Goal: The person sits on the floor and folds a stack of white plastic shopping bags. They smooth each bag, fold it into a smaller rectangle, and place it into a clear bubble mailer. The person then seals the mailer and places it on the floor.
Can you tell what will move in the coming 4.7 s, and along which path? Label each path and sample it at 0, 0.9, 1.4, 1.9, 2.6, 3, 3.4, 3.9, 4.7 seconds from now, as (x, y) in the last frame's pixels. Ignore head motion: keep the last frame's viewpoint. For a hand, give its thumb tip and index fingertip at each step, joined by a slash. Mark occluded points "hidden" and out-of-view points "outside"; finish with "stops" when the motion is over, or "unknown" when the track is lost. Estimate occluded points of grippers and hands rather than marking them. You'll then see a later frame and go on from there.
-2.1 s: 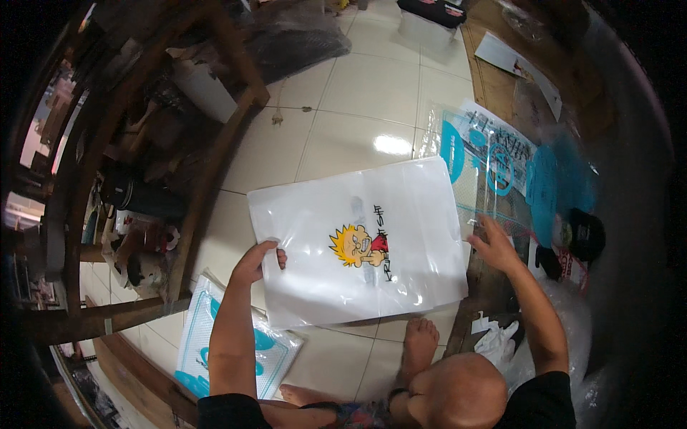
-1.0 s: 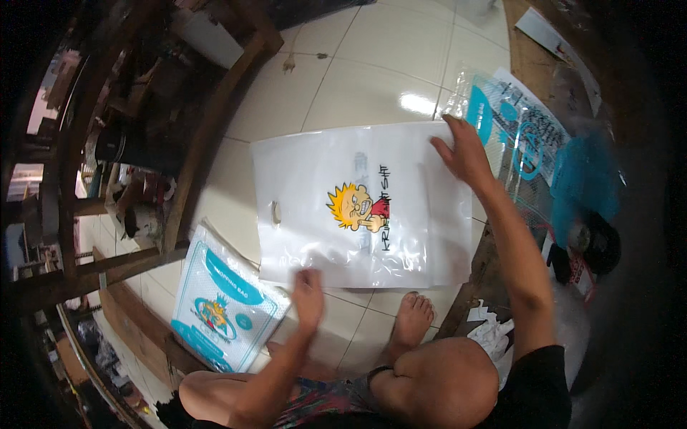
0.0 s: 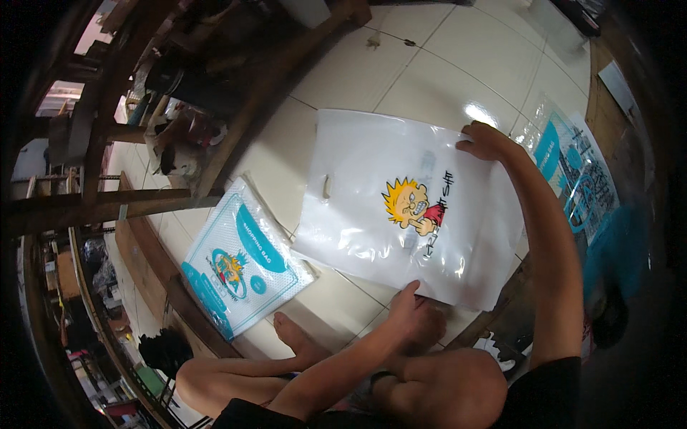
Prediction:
left hand: (414, 281)/(421, 285) (343, 237)/(339, 231) (328, 186)/(307, 175) (326, 189)/(306, 176) (436, 249)/(430, 218) (443, 269)/(438, 233) (373, 241)/(359, 206) (376, 241)/(364, 208) (424, 216)/(414, 178)
right hand: (458, 144)/(465, 135) (520, 161)/(536, 157) (495, 231)/(512, 234) (453, 277)/(484, 252) (452, 278)/(477, 253) (457, 274)/(480, 249) (459, 275)/(483, 251) (466, 226)/(491, 194) (462, 228)/(485, 197)

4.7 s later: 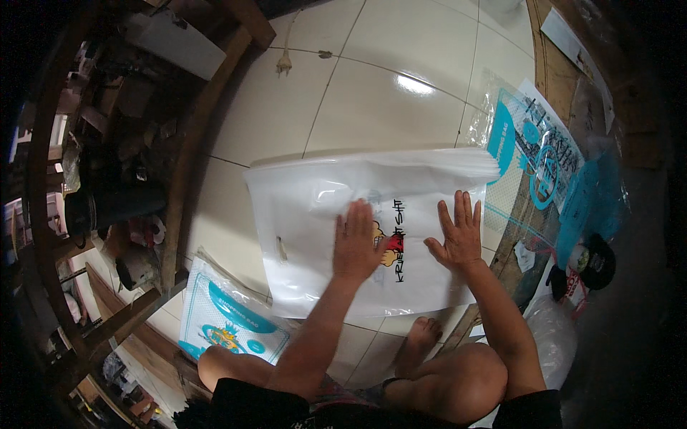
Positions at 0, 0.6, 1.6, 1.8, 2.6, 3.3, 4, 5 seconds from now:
stack of white plastic shopping bags with cartoon print: (372, 233) (372, 233) (372, 233) (372, 233) (372, 233) (370, 231) (372, 218) (356, 235)
left hand: (385, 238)/(364, 204) (345, 233)/(320, 204) (401, 195)/(381, 158) (353, 191)/(327, 159) (419, 207)/(401, 169) (273, 215)/(249, 199) (283, 226)/(263, 218) (305, 240)/(309, 244)
right hand: (427, 239)/(442, 201) (430, 195)/(448, 153) (426, 200)/(441, 157) (427, 199)/(442, 156) (424, 193)/(439, 151) (442, 182)/(465, 148) (461, 222)/(468, 212) (378, 263)/(398, 240)

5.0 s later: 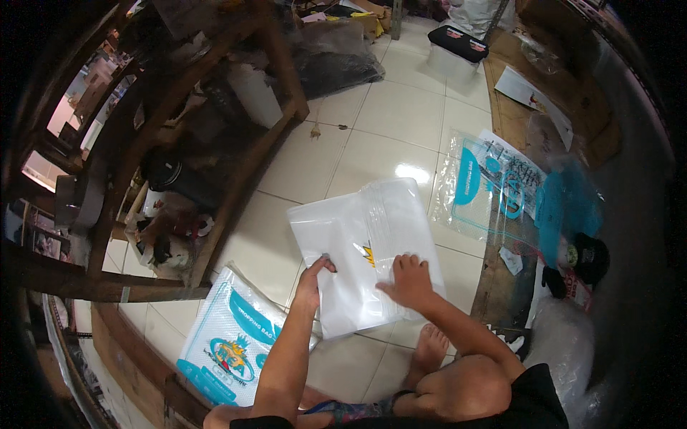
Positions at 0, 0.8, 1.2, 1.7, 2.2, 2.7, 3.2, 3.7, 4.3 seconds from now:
stack of white plastic shopping bags with cartoon print: (367, 255) (372, 260) (358, 275) (364, 266) (400, 244) (374, 231) (380, 236) (386, 233) (400, 226)
left hand: (325, 258)/(329, 262) (350, 258)/(355, 264) (342, 276)/(337, 274) (360, 273)/(339, 265) (389, 287)/(373, 263) (363, 288)/(349, 263) (366, 282)/(359, 264) (374, 289)/(360, 259) (372, 292)/(356, 256)
right hand: (386, 281)/(402, 261) (402, 263)/(410, 242) (381, 267)/(394, 246) (376, 258)/(385, 240) (443, 240)/(428, 222) (319, 299)/(301, 198) unknown

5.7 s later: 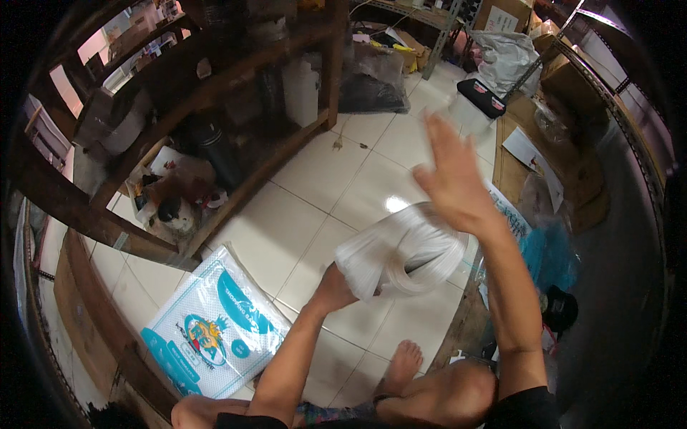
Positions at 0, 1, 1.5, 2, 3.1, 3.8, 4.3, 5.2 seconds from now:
stack of white plastic shopping bags with cartoon print: (403, 252) (394, 258) (397, 255) (398, 255) (392, 249) (418, 236) (393, 250) (388, 257)
left hand: (380, 297)/(371, 259) (378, 293)/(372, 243) (377, 289)/(370, 240) (379, 293)/(357, 236) (383, 291)/(372, 248) (378, 280)/(364, 241) (375, 285)/(371, 253) (373, 292)/(369, 256)
right hand: (402, 178)/(422, 120) (415, 268)/(391, 243) (422, 270)/(409, 262) (429, 276)/(416, 272) (418, 285)/(399, 291) (343, 299)/(324, 228) (382, 258)/(395, 156) (374, 263)/(385, 174)

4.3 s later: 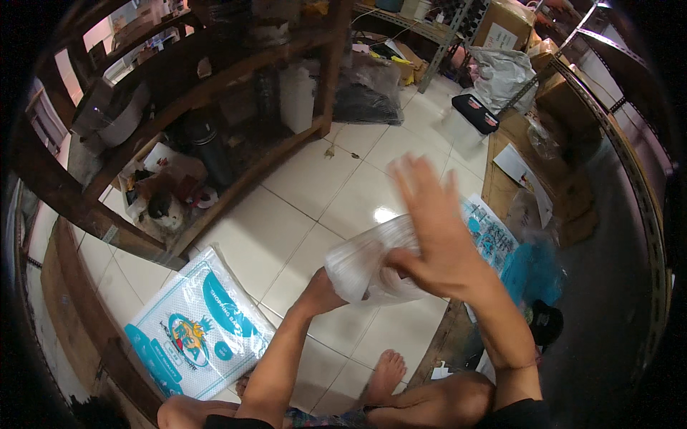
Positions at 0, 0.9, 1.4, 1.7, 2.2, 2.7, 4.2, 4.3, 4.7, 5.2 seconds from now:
stack of white plastic shopping bags with cartoon print: (383, 260) (378, 266) (390, 261) (387, 267) (388, 266) (388, 263) (330, 260) (328, 258) (343, 252) (436, 292)
left hand: (363, 294)/(361, 261) (361, 300)/(359, 265) (365, 301)/(360, 262) (366, 303)/(361, 266) (368, 299)/(366, 269) (368, 299)/(366, 267) (347, 303)/(334, 287) (343, 300)/(330, 283) (341, 276)/(326, 259) (363, 283)/(366, 276)
right hand: (373, 266)/(393, 168) (365, 270)/(382, 184) (402, 191)/(425, 138) (359, 224)/(382, 148) (384, 207)/(416, 134) (393, 258)/(416, 176) (337, 310)/(377, 279) (342, 310)/(379, 277) (385, 259)/(361, 260) (499, 265)/(491, 238)

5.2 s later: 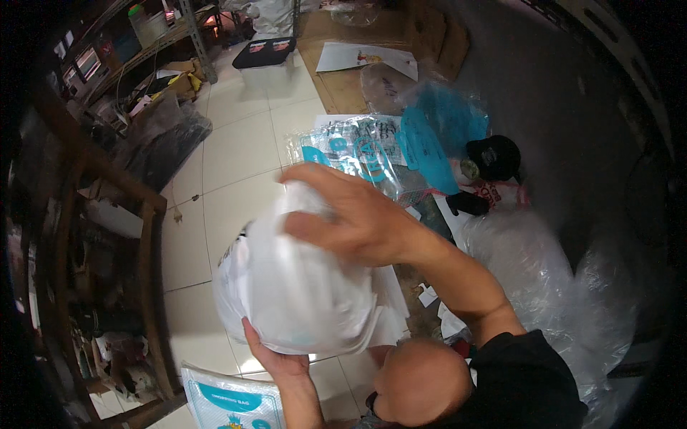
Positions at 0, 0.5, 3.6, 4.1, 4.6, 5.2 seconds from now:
stack of white plastic shopping bags with cartoon print: (301, 281) (274, 319) (281, 357) (294, 356) (308, 317) (309, 312)
left hand: (253, 320)/(260, 303) (278, 334)/(294, 312) unknown
right hand: (283, 237)/(283, 192) (231, 319)/(220, 255) (239, 357)/(233, 357) (265, 344)/(259, 347) (249, 304)/(231, 303) (255, 303)/(236, 303)

